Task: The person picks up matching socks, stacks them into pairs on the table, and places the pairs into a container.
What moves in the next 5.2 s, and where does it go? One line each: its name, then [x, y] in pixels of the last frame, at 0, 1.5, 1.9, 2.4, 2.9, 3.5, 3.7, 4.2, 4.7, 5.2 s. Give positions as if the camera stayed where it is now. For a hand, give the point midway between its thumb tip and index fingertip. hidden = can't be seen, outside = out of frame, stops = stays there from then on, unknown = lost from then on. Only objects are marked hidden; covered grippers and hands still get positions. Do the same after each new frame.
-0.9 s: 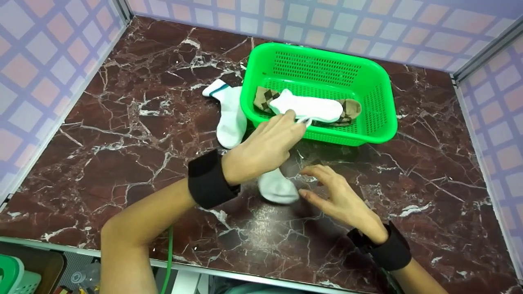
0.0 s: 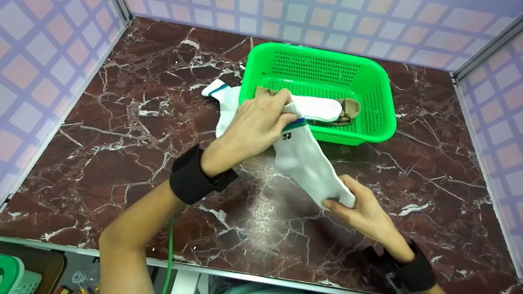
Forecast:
white sock with striped cuff: [309, 163] [308, 194] [306, 193] [304, 197] [288, 201] stops
white sock with striped cuff: [228, 108] [228, 108] [228, 108] [228, 108] [228, 108] [228, 108] [228, 108] [229, 108] [226, 111] [218, 123]
left hand: [289, 114] [271, 163] [266, 164] [265, 163] [248, 144] [210, 83] [215, 87] [214, 85] [204, 82] [201, 88]
right hand: [323, 193] [344, 191] [345, 192] [350, 200] [341, 184] [252, 147] [233, 146] [225, 137] [228, 139] [246, 150]

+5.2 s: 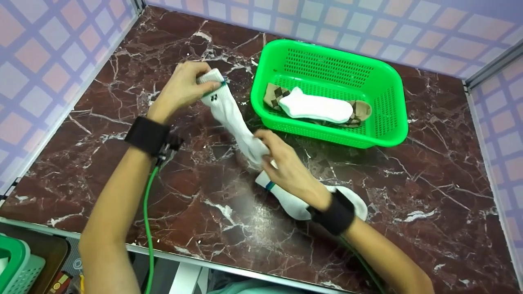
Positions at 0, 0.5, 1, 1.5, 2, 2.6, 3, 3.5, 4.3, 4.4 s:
white sock with striped cuff: [296, 206] [296, 206] [296, 206] [296, 206] [296, 206] [296, 206] hidden hidden hidden [335, 122]
white sock with striped cuff: [232, 118] [292, 172] [323, 196] [318, 199] [316, 199] [316, 199] [316, 202] [316, 198] [337, 109] [337, 99]
left hand: [214, 82] [252, 141] [281, 170] [283, 174] [278, 172] [280, 169] [280, 174] [284, 170] [293, 84] [293, 72]
right hand: [257, 147] [329, 188] [365, 198] [353, 202] [350, 200] [353, 194] [344, 203] [346, 201] [378, 102] [377, 91]

